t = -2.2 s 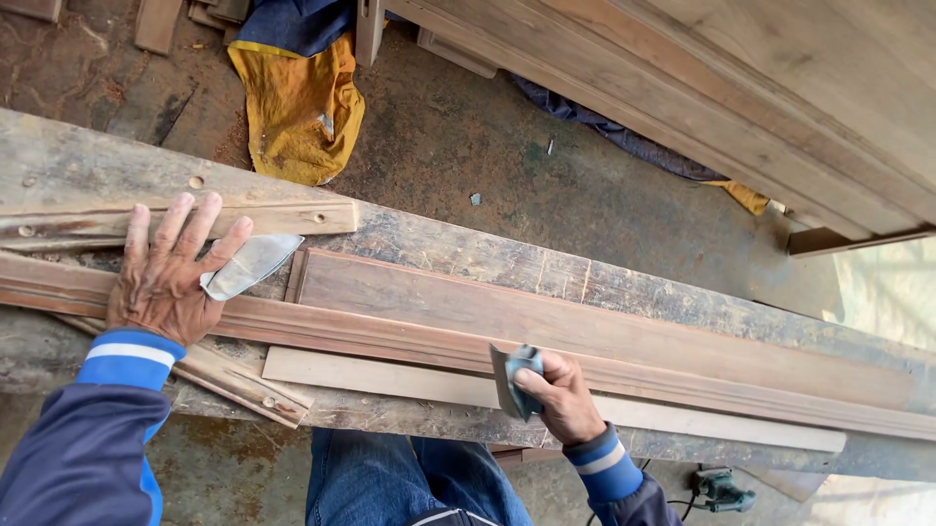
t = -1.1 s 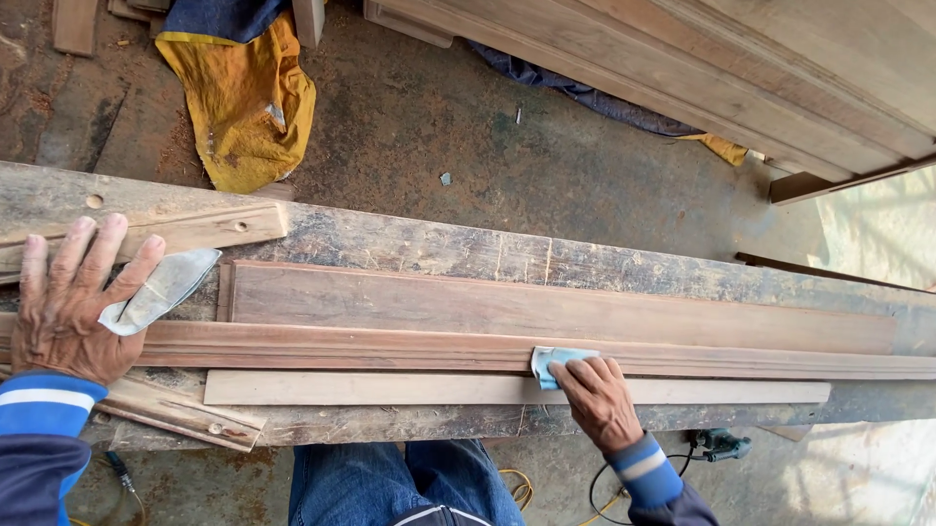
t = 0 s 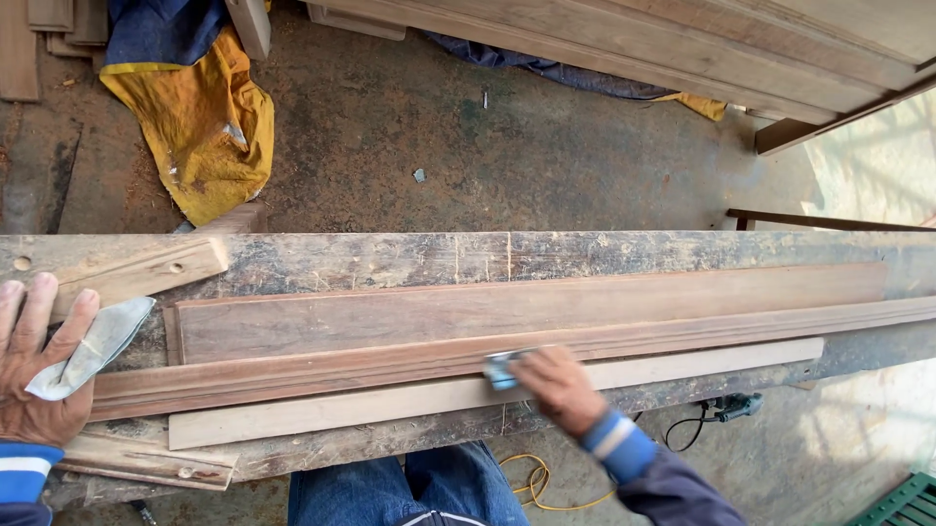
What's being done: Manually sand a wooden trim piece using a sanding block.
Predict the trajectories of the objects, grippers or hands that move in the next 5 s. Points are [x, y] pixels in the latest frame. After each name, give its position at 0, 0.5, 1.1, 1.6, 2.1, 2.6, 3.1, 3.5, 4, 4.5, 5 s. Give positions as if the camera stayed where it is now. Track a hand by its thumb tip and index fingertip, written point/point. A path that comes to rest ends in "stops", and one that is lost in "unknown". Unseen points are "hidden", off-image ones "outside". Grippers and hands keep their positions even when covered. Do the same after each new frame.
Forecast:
folded blue sandpaper block: [503, 370] [470, 366] [335, 382] [177, 398] [19, 397] [14, 414] [69, 420] [269, 393] [334, 384] [401, 387] [433, 368]
grey sandpaper piece: [97, 346] [120, 338] [147, 321] [115, 311] outside outside outside outside outside outside outside
long grooved wooden trim: [453, 358] [444, 359] [430, 357] [369, 394] [313, 432] [282, 443] [305, 431] [346, 408] [377, 389] [386, 387] [394, 370]
left hand: [92, 343]/[94, 301] [111, 341]/[110, 292] [127, 331]/[114, 277] [109, 330]/[59, 274] outside outside outside outside outside outside outside
right hand: [539, 383]/[511, 360] [487, 387]/[468, 362] [373, 403]/[336, 374] [206, 424]/[169, 398] [61, 436]/[28, 407] [53, 448]/[20, 416] [102, 453]/[64, 423] [283, 414]/[268, 395] [349, 405]/[331, 386] [420, 410]/[401, 389] [441, 392]/[433, 369]

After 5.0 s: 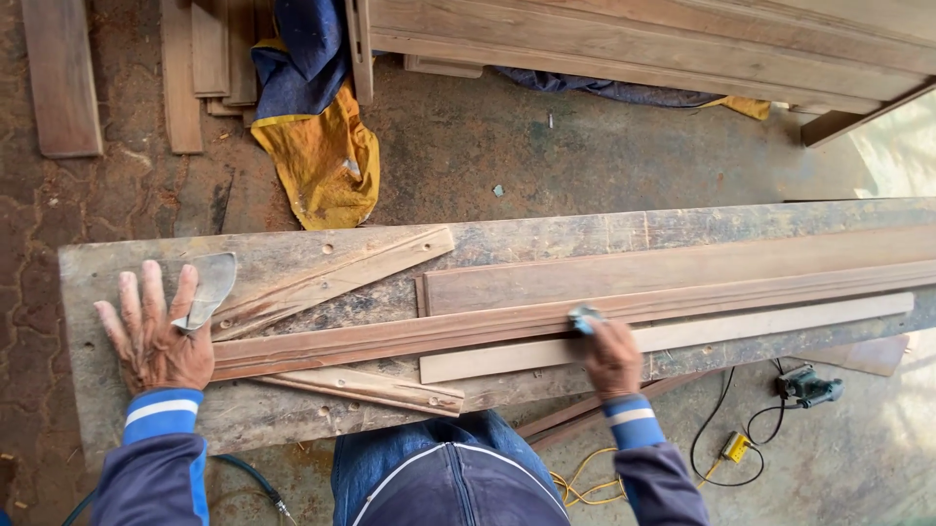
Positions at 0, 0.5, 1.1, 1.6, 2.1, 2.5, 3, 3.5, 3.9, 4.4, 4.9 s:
folded blue sandpaper block: [584, 319] [474, 339] [430, 343] [414, 358] [385, 358] [308, 365] [344, 363] [490, 340] [430, 355] [347, 363] [496, 340]
long grooved wooden trim: [563, 317] [552, 320] [511, 333] [508, 340] [515, 333] [511, 329] [515, 327] [526, 325] [537, 327] [540, 326] [543, 316]
left hand: [207, 310]/[192, 271] [197, 305]/[184, 264] [194, 311]/[175, 262] [200, 309]/[179, 261] [195, 320]/[177, 259] [194, 314]/[175, 263] [192, 323]/[178, 263] [196, 314]/[178, 268] stops
right hand: [591, 338]/[586, 318] [493, 358]/[470, 338] [452, 366]/[432, 348] [436, 375]/[415, 358] [412, 370]/[387, 359] [334, 391]/[311, 370] [375, 389]/[349, 362] [507, 355]/[493, 343] [462, 371]/[437, 351] [369, 383]/[356, 367] [526, 354]/[505, 339]

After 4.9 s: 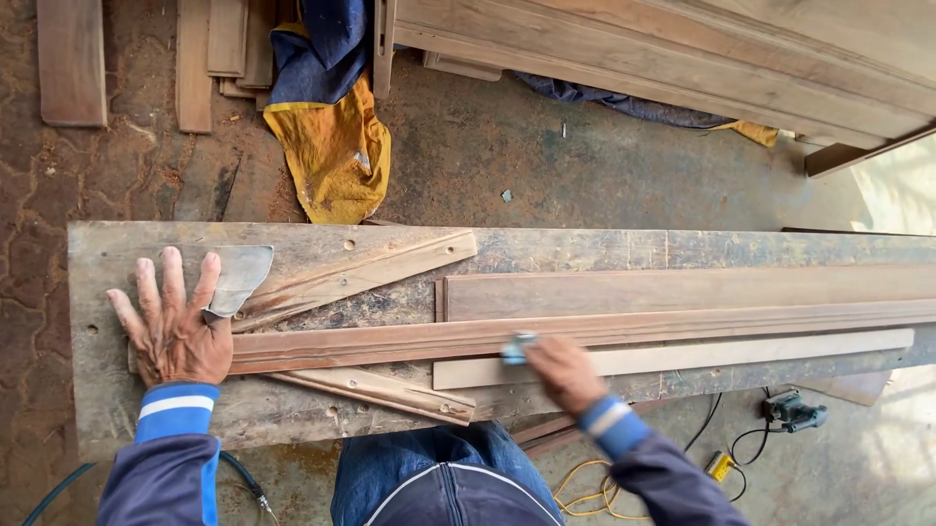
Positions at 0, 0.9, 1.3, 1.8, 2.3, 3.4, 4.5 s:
folded blue sandpaper block: [518, 349] [447, 366] [333, 366] [328, 371] [509, 363] [565, 356] [528, 349]
grey sandpaper piece: [237, 279] [245, 285] [238, 276] [238, 276] [232, 280] [218, 295] [214, 288]
long grooved wooden trim: [570, 330] [552, 348] [530, 348] [530, 352] [530, 349] [550, 344] [545, 342]
left hand: [226, 306]/[215, 258] [235, 307]/[223, 254] [219, 310]/[205, 251] [227, 314]/[207, 254] [221, 311]/[200, 256] [213, 329]/[199, 276] [213, 324]/[195, 267]
right hand: [547, 366]/[527, 349] [476, 385]/[455, 363] [356, 389]/[345, 371] [358, 389]/[343, 370] [527, 377]/[515, 366] [585, 367]/[569, 352] [540, 365]/[529, 349]

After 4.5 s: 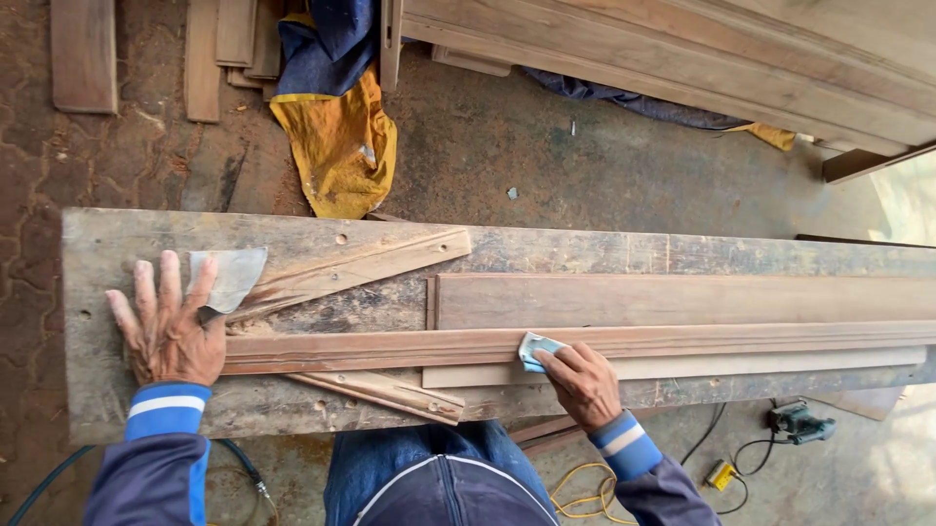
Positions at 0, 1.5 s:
folded blue sandpaper block: [538, 351] [341, 365]
long grooved wooden trim: [556, 343] [513, 360]
right hand: [550, 367]/[539, 351] [365, 395]/[341, 364]

